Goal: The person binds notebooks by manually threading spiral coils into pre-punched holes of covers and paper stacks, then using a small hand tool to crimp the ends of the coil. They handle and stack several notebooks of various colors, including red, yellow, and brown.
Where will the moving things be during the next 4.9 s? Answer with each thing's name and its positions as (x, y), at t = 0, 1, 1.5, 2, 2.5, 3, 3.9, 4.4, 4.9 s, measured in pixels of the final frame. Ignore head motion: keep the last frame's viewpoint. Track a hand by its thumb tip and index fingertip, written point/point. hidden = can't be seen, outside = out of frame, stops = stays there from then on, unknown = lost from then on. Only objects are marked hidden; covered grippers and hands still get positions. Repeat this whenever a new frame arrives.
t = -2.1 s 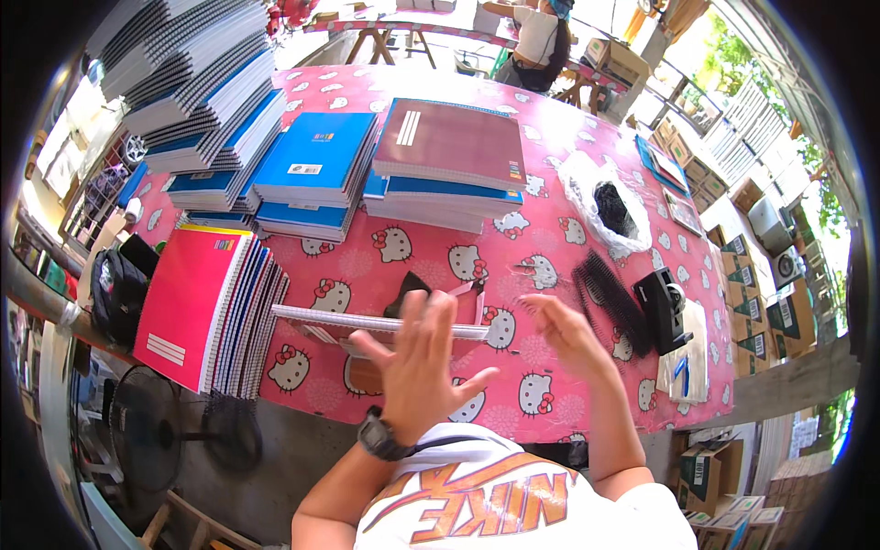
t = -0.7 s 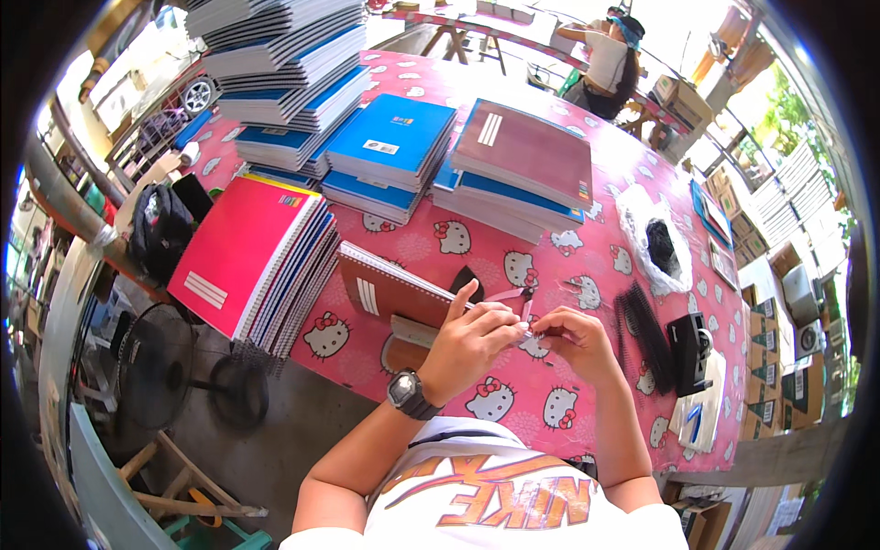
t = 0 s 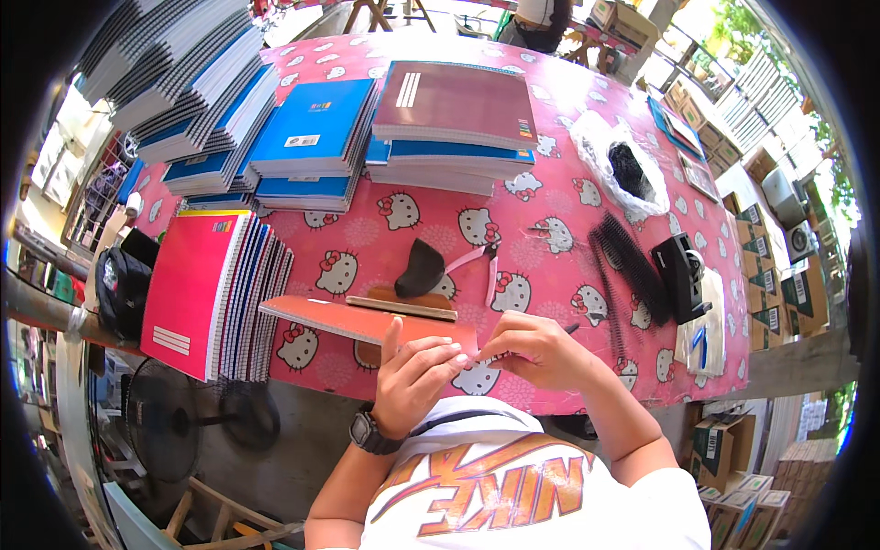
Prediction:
brown notebook: (369, 322) (363, 299) (340, 296) (347, 301) (352, 296) (346, 305) (347, 305) (353, 310) (363, 314)
black spiral coil: (529, 348) (517, 323) (535, 334) (526, 331) (546, 331) (548, 340) (546, 341) (531, 337) (524, 332)
black rubber pad: (419, 268) (419, 268) (419, 268) (477, 305) (524, 334) (528, 283) (469, 293) (474, 294) (487, 290)
left hand: (455, 366)/(462, 362) (467, 320)/(473, 318) (478, 334)/(477, 326) (500, 311)/(490, 307) (499, 310)/(485, 307) (484, 313)/(488, 299) (455, 327)/(435, 318) (434, 328)/(413, 318) (433, 329)/(407, 312)
right hand: (495, 363)/(481, 353) (499, 336)/(490, 318) (496, 306)/(480, 283) (448, 254)/(439, 228) (526, 330)/(520, 304) (547, 284)/(519, 264) (513, 304)/(483, 294) (503, 320)/(475, 301) (502, 307)/(477, 291)

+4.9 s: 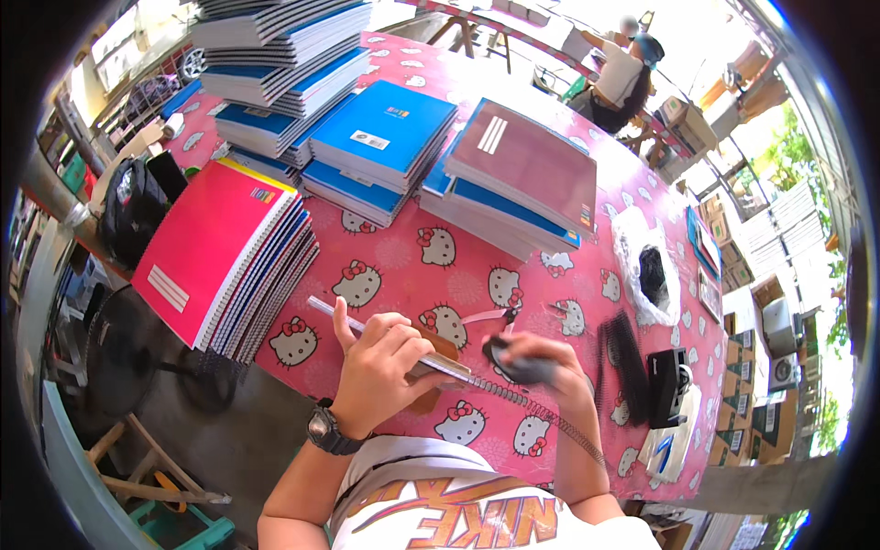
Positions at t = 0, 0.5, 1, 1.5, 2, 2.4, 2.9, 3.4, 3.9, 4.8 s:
brown notebook: (385, 341) (385, 334) (410, 354) (413, 354) (436, 356) (431, 349) (440, 356) (442, 352) (448, 355) (465, 392)
black spiral coil: (533, 407) (522, 412) (504, 400) (496, 399) (499, 387) (488, 388) (485, 377) (475, 364) stops
black rubber pad: (520, 363) (484, 381) (461, 345) (449, 337) (462, 327) (440, 326) (436, 306) (427, 283) (446, 292) (448, 301)
left hand: (447, 377)/(430, 355) (444, 377)/(428, 348) (442, 378)/(424, 304) (371, 330)/(336, 272) (389, 325)/(372, 291) (394, 315)/(368, 269) (389, 312)/(378, 273) (389, 311)/(381, 271) (389, 307)/(390, 277) (475, 369)/(469, 359)
right hand: (525, 380)/(499, 355) (518, 392)/(482, 359) (476, 372)/(456, 342) (476, 364)/(450, 333) (479, 356)/(456, 324) (458, 350)/(443, 312) (458, 320)/(443, 303) (439, 307)/(425, 285) (437, 303)/(438, 281) (473, 379)/(490, 360)

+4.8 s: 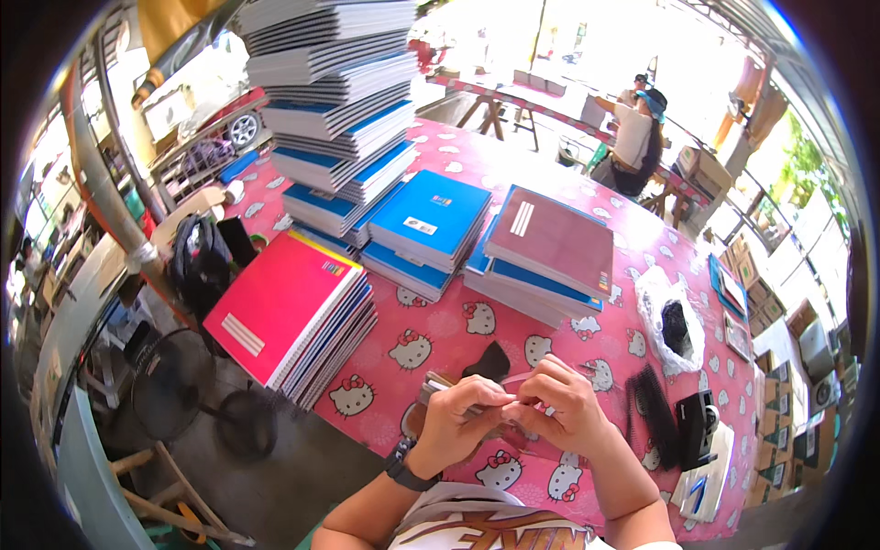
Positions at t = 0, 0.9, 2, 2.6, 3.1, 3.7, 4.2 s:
brown notebook: (502, 426) (235, 281) (270, 297) stops
orange-yellow notebook: hidden hidden hidden hidden hidden (521, 262) (512, 287)
black spiral coil: (509, 404) (293, 299) (303, 320) stops
glossy maroon notebook: (554, 241) (554, 241) (553, 236) (553, 234) (556, 237) (594, 198) (579, 255)
left hand: (510, 410)/(505, 402) (319, 221)/(302, 226) (479, 246)/(481, 251) (480, 251)/(483, 251) (500, 241)/(489, 251) (459, 267)/(453, 237) (448, 364)/(455, 285)
right hand: (508, 413)/(521, 398) (546, 266)/(552, 253) (542, 275)/(551, 263) (542, 275)/(550, 259) (528, 269)/(546, 257) (576, 226)/(575, 218) (536, 360)/(516, 329)

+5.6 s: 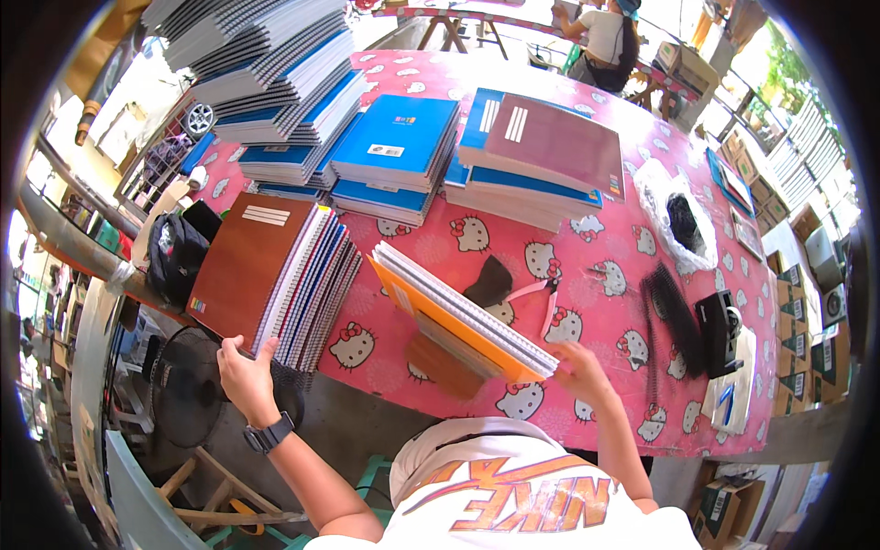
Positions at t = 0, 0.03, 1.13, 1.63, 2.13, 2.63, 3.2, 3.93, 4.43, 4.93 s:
orange-yellow notebook: (457, 319) (458, 318) (456, 310) (443, 313) (443, 313) (444, 314) (445, 312) (437, 321) (445, 312) (448, 311)
black spiral coil: hidden hidden (657, 345) (565, 377) (572, 377) (572, 380) (564, 386) (557, 381) (566, 374) (561, 374)
left hand: (271, 341)/(234, 340) (271, 341)/(240, 343) (542, 364)/(550, 341) (522, 376)/(534, 364) (537, 378)/(529, 371) (533, 375)/(527, 372) (513, 368)/(525, 360) (527, 379)/(532, 362) (532, 375)/(537, 365) (536, 373)/(541, 362)
right hand: (547, 372)/(545, 350) (550, 369)/(548, 348) (661, 327)/(667, 309) (574, 386)/(561, 355) (561, 380)/(560, 363) (555, 383)/(552, 366) (554, 387)/(544, 372) (546, 388)/(544, 352) (550, 385)/(559, 368) (550, 382)/(557, 371)

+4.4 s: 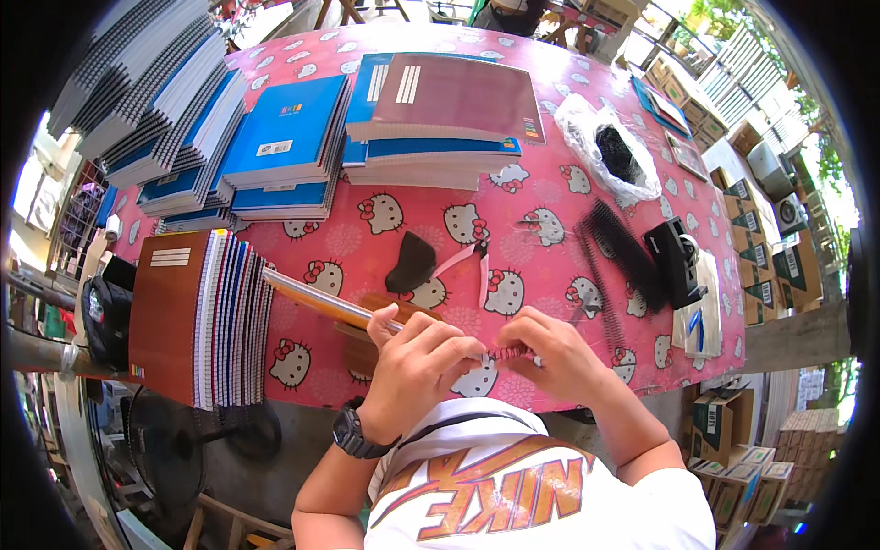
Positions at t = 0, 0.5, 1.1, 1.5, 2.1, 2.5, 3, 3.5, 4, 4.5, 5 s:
orange-yellow notebook: (360, 316) (363, 314) (363, 318) (366, 314) (360, 322) (359, 318) (352, 317) (358, 329) (371, 333) (379, 321) (404, 332)
black spiral coil: (512, 353) (506, 353) (521, 353) (525, 351) (532, 372) (532, 375) (537, 377) (487, 355) (479, 347) (477, 341) (483, 349)
black rubber pad: (411, 263) (411, 263) (405, 269) (572, 394) (500, 342) (521, 356) (489, 353) (436, 329) (414, 295) (401, 298) (411, 295)
left hand: (473, 361)/(475, 351) (478, 358)/(480, 346) (485, 361)/(477, 353) (489, 355)/(474, 347) (478, 357)/(467, 347) (448, 353)/(427, 338) (431, 345)/(408, 321) (417, 343)/(391, 309) (417, 342)/(349, 288) (331, 308)/(277, 261) (353, 315)/(308, 278)
right hand: (496, 369)/(501, 349) (496, 365)/(501, 350) (408, 291)/(399, 247) (645, 403)/(557, 416) (551, 342)/(475, 324) (583, 345)/(494, 355) (525, 367)/(479, 345) (452, 342)/(430, 320) (409, 309)/(414, 273) (399, 312)/(396, 276) (418, 309)/(408, 275)

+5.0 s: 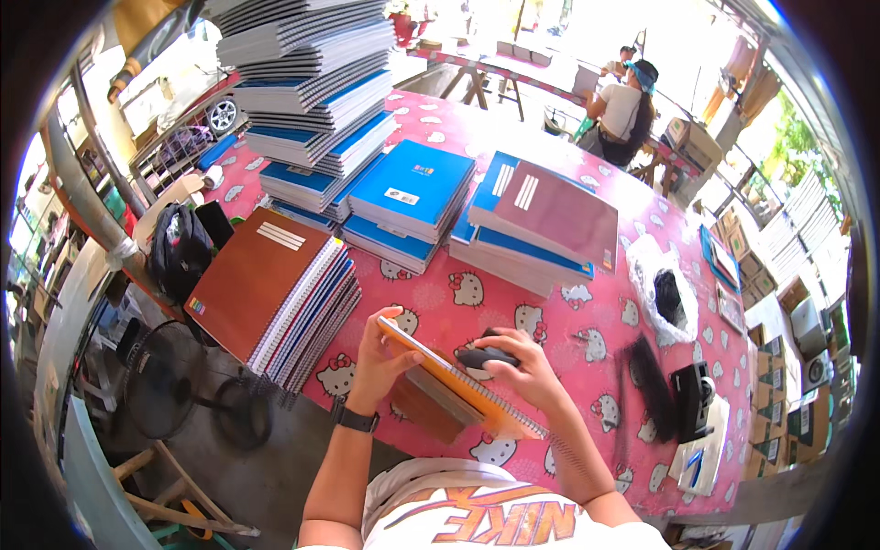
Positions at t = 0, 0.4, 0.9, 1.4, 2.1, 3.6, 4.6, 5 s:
orange-yellow notebook: (461, 385) (452, 382) (462, 381) (466, 382) (465, 386) (493, 409) (478, 418) (477, 415)
black spiral coil: (520, 418) (504, 419) (501, 404) (502, 398) (492, 400) (491, 372) (472, 359) (471, 352)
black rubber pad: (487, 355) (471, 365) (465, 346) (456, 343) (446, 330) hidden hidden hidden
left hand: (425, 356)/(401, 312) (424, 348)/(397, 302) (421, 346)/(403, 305) (420, 345)/(404, 308) (409, 338)/(406, 310) (493, 378)/(483, 364) (469, 360)/(455, 353) (466, 358)/(457, 350)
right hand: (484, 369)/(481, 342) (490, 380)/(463, 359) (469, 360)/(459, 340) (457, 349)/(451, 338) (452, 342)/(440, 325) (489, 383)/(507, 368) (467, 353)/(480, 349) (462, 354)/(479, 344)

